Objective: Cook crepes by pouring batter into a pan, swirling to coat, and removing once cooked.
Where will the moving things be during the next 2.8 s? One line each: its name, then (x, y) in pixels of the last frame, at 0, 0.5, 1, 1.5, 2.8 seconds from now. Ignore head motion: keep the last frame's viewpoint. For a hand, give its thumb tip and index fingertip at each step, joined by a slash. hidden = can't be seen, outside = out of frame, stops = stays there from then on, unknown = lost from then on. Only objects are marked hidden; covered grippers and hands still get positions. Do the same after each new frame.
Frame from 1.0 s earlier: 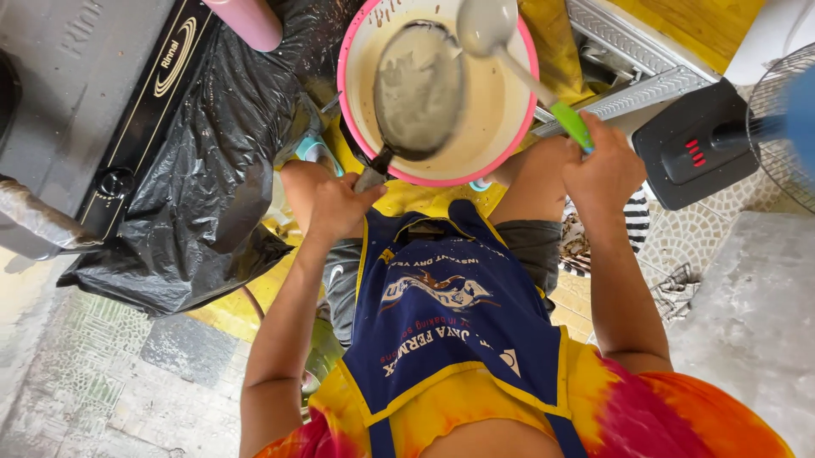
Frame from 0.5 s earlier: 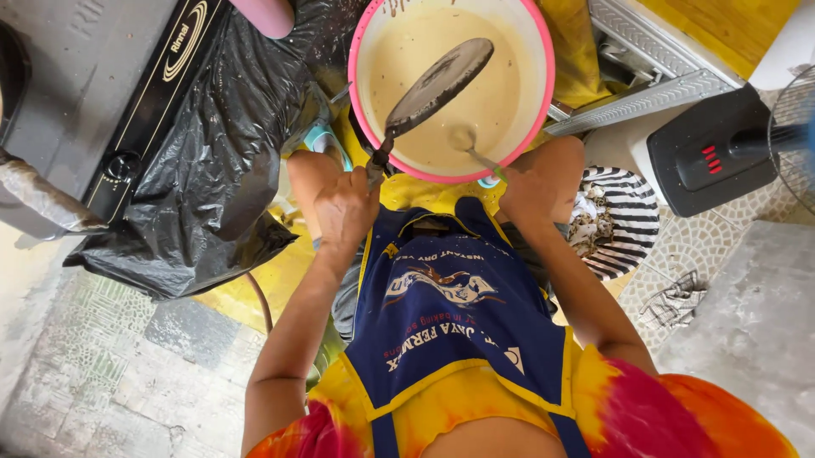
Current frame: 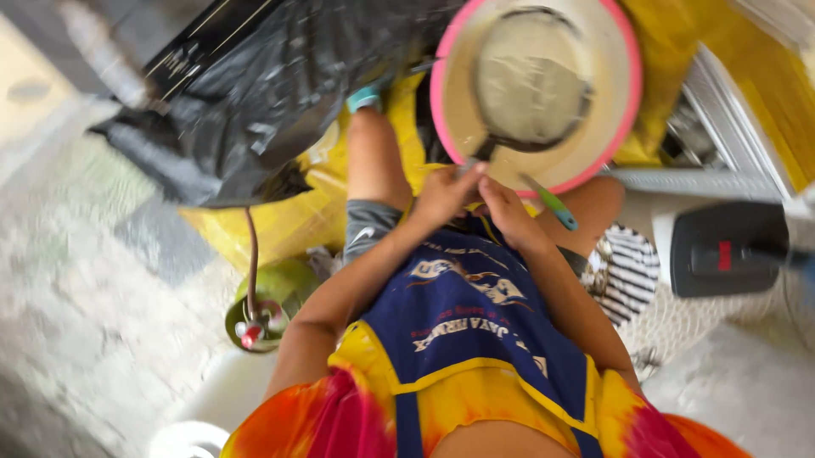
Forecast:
small crepe pan with wrapped handle: (528, 84) (540, 111) (583, 71) (553, 74) hidden
dark crepe pan with taped handle: (96, 45) hidden hidden hidden outside
left hand: (481, 165)/(471, 175) (282, 267)/(261, 271) (257, 325)/(252, 338) (237, 303)/(210, 334) (161, 245)/(187, 228)
right hand: (489, 173)/(469, 179) (541, 157)/(526, 151) (560, 173)/(550, 163) (552, 179)/(536, 168) (207, 70)/(219, 45)

